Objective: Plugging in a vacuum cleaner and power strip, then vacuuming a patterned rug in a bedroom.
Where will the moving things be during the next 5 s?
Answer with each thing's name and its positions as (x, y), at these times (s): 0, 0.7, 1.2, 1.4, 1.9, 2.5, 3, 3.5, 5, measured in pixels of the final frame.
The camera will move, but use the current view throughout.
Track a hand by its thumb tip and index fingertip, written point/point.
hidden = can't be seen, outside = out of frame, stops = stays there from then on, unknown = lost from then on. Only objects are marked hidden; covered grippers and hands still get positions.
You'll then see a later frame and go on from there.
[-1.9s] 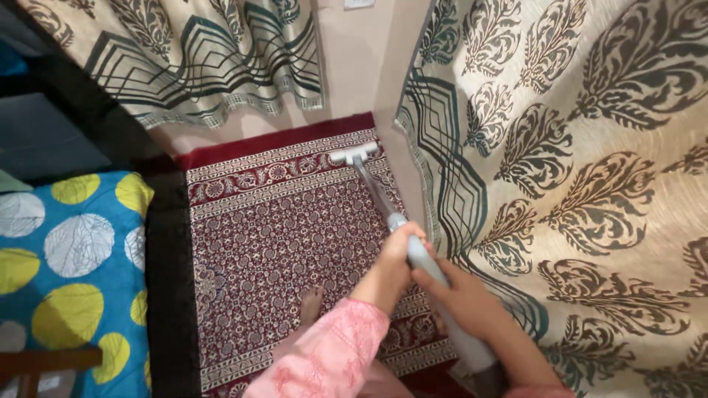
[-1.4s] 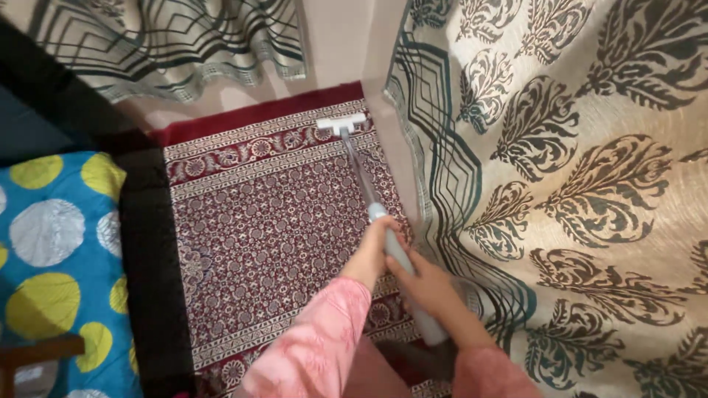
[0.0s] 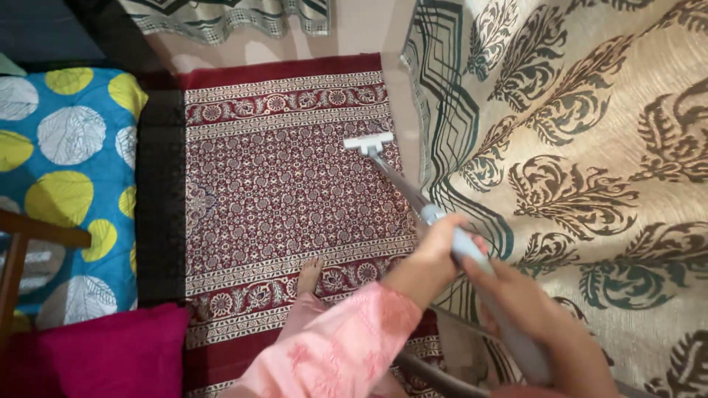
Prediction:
vacuum cleaner wand with grey handle and white floor head: (433, 216) (419, 198) (402, 154) (390, 138) (385, 156) (401, 255) (374, 218) (361, 130) (321, 260)
left hand: (463, 217)/(463, 223) (448, 214)/(449, 219) (426, 172)/(425, 175) (414, 154)/(414, 158) (403, 162)/(405, 167) (426, 248)/(428, 253) (391, 226)/(388, 228) (370, 133)/(370, 141) (346, 267)/(347, 271)
right hand: (463, 261)/(469, 284) (444, 236)/(448, 254) (414, 177)/(424, 184) (399, 155)/(404, 182) (392, 181)/(399, 206) (423, 312)/(432, 325) (382, 262)/(394, 265) (367, 152)/(369, 175) (332, 336)/(337, 332)

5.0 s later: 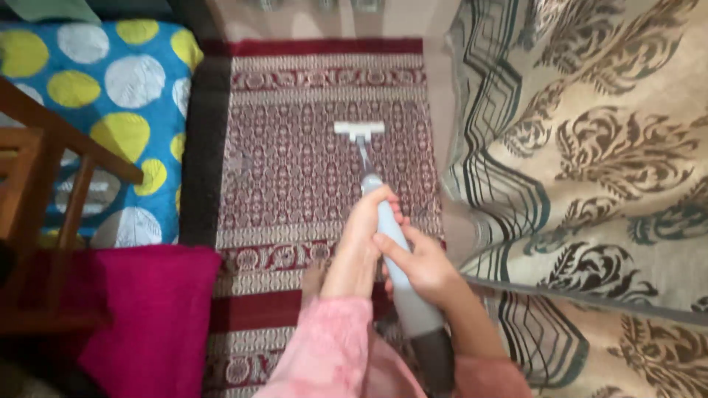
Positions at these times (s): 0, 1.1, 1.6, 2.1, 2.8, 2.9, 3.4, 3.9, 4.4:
vacuum cleaner wand with grey handle and white floor head: (372, 185) (340, 107) (340, 166) (342, 231) (341, 184) (339, 171) (326, 104) (314, 108) (284, 214)
left hand: (392, 199)/(392, 205) (361, 125)/(361, 130) (359, 172)/(359, 179) (371, 235)/(372, 241) (368, 201)/(367, 206) (364, 186)/(364, 191) (349, 123)/(348, 127) (336, 127)/(336, 132) (313, 225)/(314, 228)
right hand: (380, 244)/(381, 249) (345, 143)/(344, 157) (346, 207)/(345, 221) (349, 277)/(351, 287) (354, 226)/(351, 245) (349, 210)/(347, 230) (332, 136)/(332, 158) (317, 139)/(317, 160) (282, 260)/(288, 270)

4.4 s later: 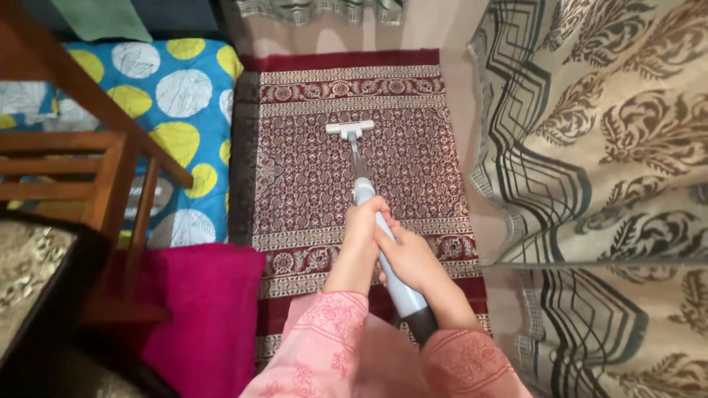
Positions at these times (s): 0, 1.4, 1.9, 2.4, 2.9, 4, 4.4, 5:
vacuum cleaner wand with grey handle and white floor head: (364, 191) (321, 101) (320, 68) (315, 101) (306, 186) (265, 99) (246, 47) (242, 133)
left hand: (385, 203)/(385, 207) (335, 117)/(336, 121) (336, 82)/(336, 87) (333, 107)/(332, 117) (325, 183)/(327, 190) (286, 113)/(285, 118) (269, 63)/(270, 70) (264, 146)/(266, 156)
right hand: (376, 227)/(374, 239) (327, 127)/(331, 134) (326, 89)/(321, 105) (323, 123)/(310, 140) (319, 212)/(306, 241) (278, 123)/(265, 145) (252, 58)/(239, 88) (249, 159)/(240, 186)

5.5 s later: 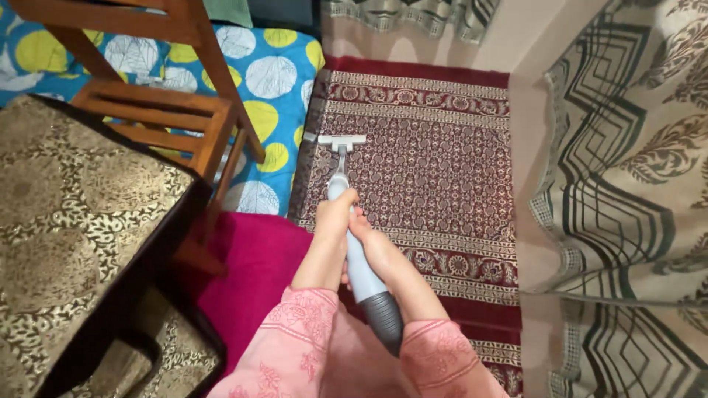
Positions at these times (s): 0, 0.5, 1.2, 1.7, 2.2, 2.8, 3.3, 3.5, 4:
vacuum cleaner wand with grey handle and white floor head: (338, 188) (330, 146) (345, 81) (348, 98) (338, 188) (320, 235) (318, 203) (314, 174) (317, 130)
left hand: (355, 196)/(356, 203) (346, 160)/(347, 169) (357, 96)/(353, 109) (362, 116)/(357, 125) (355, 204)/(352, 213) (345, 232)/(346, 238) (341, 220)/(340, 226) (335, 194)/(334, 200) (335, 153)/(333, 156)
right hand: (355, 212)/(341, 246) (344, 165)/(330, 201) (355, 98)/(338, 125) (358, 117)/(334, 131) (352, 218)/(331, 242) (330, 266)/(323, 301) (329, 236)/(318, 272) (322, 202)/(310, 236) (323, 154)/(307, 171)

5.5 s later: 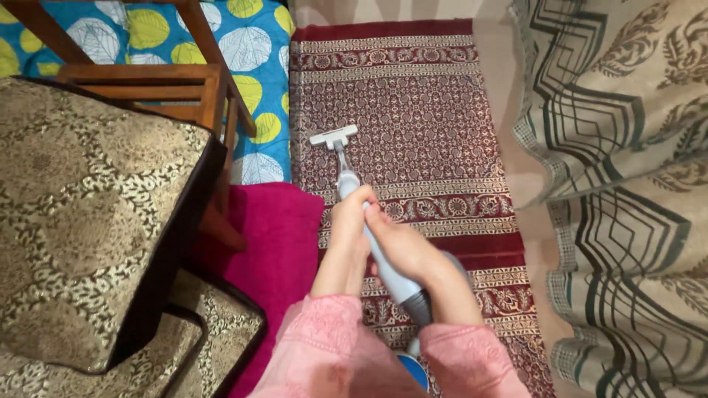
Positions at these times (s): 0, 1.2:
vacuum cleaner wand with grey handle and white floor head: (348, 185) (311, 86)
left hand: (372, 194)/(371, 198) (325, 109)/(324, 113)
right hand: (368, 206)/(360, 238) (320, 110)/(319, 132)

